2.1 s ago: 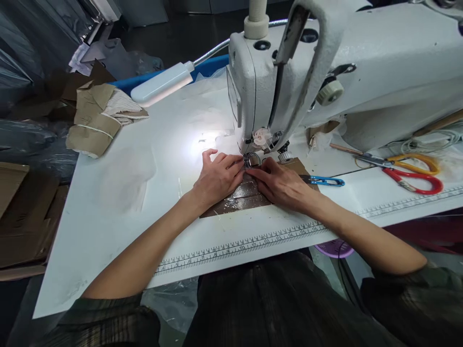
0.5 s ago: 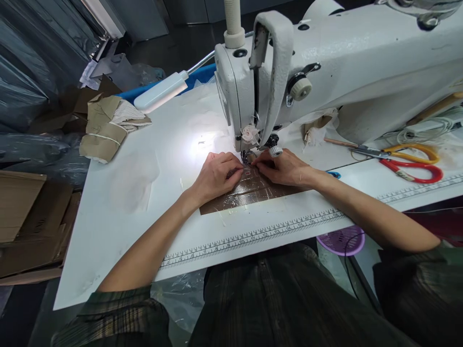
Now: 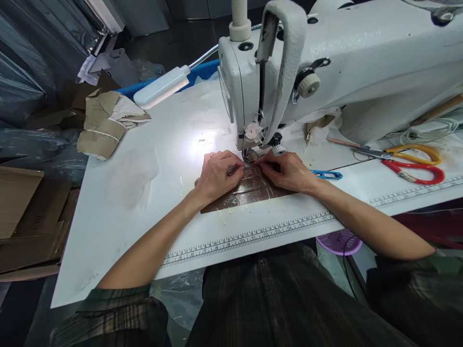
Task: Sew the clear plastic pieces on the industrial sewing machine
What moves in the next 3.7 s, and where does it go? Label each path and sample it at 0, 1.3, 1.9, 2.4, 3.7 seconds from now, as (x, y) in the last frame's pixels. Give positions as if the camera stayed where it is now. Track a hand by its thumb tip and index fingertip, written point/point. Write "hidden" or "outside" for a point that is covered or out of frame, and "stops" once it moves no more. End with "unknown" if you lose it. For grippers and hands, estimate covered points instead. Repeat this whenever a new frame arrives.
clear plastic piece: (241, 167) (241, 168) (244, 168) (239, 164) (231, 153)
left hand: (242, 168)/(244, 171) (242, 178)/(249, 177) (241, 178)/(248, 177) (241, 179)/(246, 176) (233, 166)/(237, 153)
right hand: (263, 167)/(255, 167) (258, 173)/(247, 169) (262, 169)/(250, 166) (257, 176)/(247, 170) (270, 162)/(266, 157)

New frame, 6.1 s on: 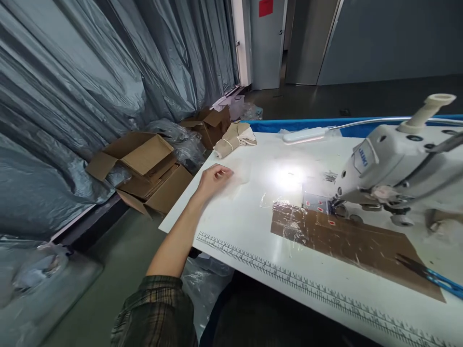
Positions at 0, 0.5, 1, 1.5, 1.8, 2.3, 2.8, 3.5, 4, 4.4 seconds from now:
clear plastic piece: (231, 179) (237, 180) (266, 194) (293, 211) (292, 201) (290, 181) (290, 181) (289, 192) (288, 196) (288, 197)
left hand: (231, 174)/(229, 174) (240, 184)/(238, 182) (269, 190)/(268, 191) (297, 208)/(305, 188) (299, 185)/(296, 179) (293, 174)/(287, 162) (292, 174)/(286, 158) (296, 175)/(289, 164) (298, 181)/(288, 166) (298, 181)/(289, 168)

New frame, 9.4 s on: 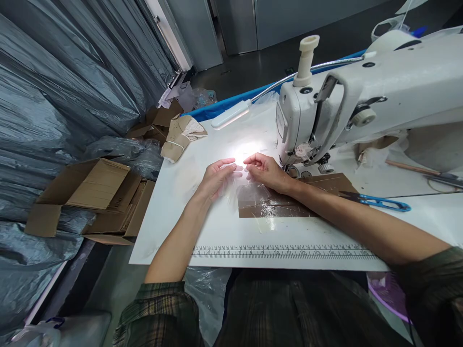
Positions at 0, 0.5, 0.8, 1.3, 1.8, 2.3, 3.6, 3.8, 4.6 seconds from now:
clear plastic piece: (241, 184) (241, 185) (245, 187) (244, 185) (241, 179) (241, 182) (280, 201) (279, 203) (271, 205)
left hand: (239, 167)/(236, 161) (243, 168)/(239, 161) (243, 168)/(239, 159) (247, 171)/(239, 159) (243, 169)/(234, 154) (241, 168)/(234, 154) (290, 207)/(278, 201) (287, 208)/(283, 208) (280, 200)/(272, 185)
right hand: (246, 168)/(245, 166) (245, 170)/(246, 172) (245, 161)/(247, 168) (243, 162)/(244, 168) (245, 171)/(248, 174) (245, 172)/(247, 175) (293, 195)/(287, 193) (290, 195)/(285, 194) (282, 200)/(281, 200)

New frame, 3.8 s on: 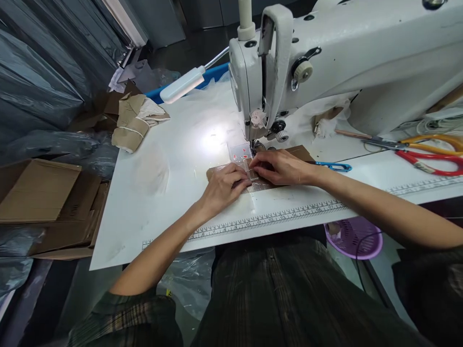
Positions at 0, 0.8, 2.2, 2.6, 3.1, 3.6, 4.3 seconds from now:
clear plastic piece: (247, 180) (238, 183) (242, 181) (237, 179) (246, 186) (253, 198) (277, 191)
left hand: (253, 184)/(250, 184) (246, 176)/(239, 164) (253, 187)/(251, 182) (238, 187)/(233, 191) (231, 201)/(229, 201) (243, 218)/(239, 222) (277, 193)/(275, 173)
right hand: (256, 171)/(252, 171) (248, 177)/(248, 177) (274, 177)/(277, 177) (264, 186)/(268, 190) (252, 163)/(257, 168) (290, 139)/(293, 141) (293, 171)/(295, 177)

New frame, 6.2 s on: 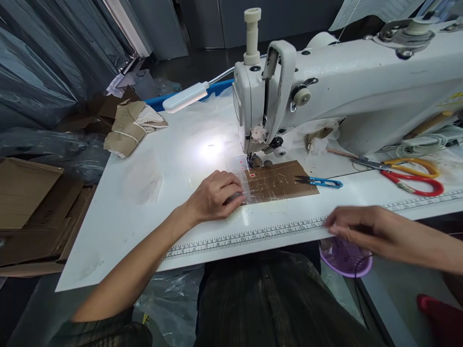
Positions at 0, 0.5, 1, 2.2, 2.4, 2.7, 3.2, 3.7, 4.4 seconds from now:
clear plastic piece: (236, 188) (236, 186) (237, 186) (242, 187) stops
left hand: (244, 197)/(241, 194) (248, 215)/(248, 214) (247, 215)/(250, 213) (247, 176)/(249, 169) (247, 175)/(249, 166) (247, 174)/(248, 165) (246, 174)/(249, 165) (246, 175)/(250, 165) (248, 178)/(249, 178)
right hand: (336, 239)/(338, 238) (260, 181)/(246, 178) (264, 179)/(250, 177) (263, 186)/(251, 183) (263, 186)/(251, 184) (263, 184)/(251, 181) stops

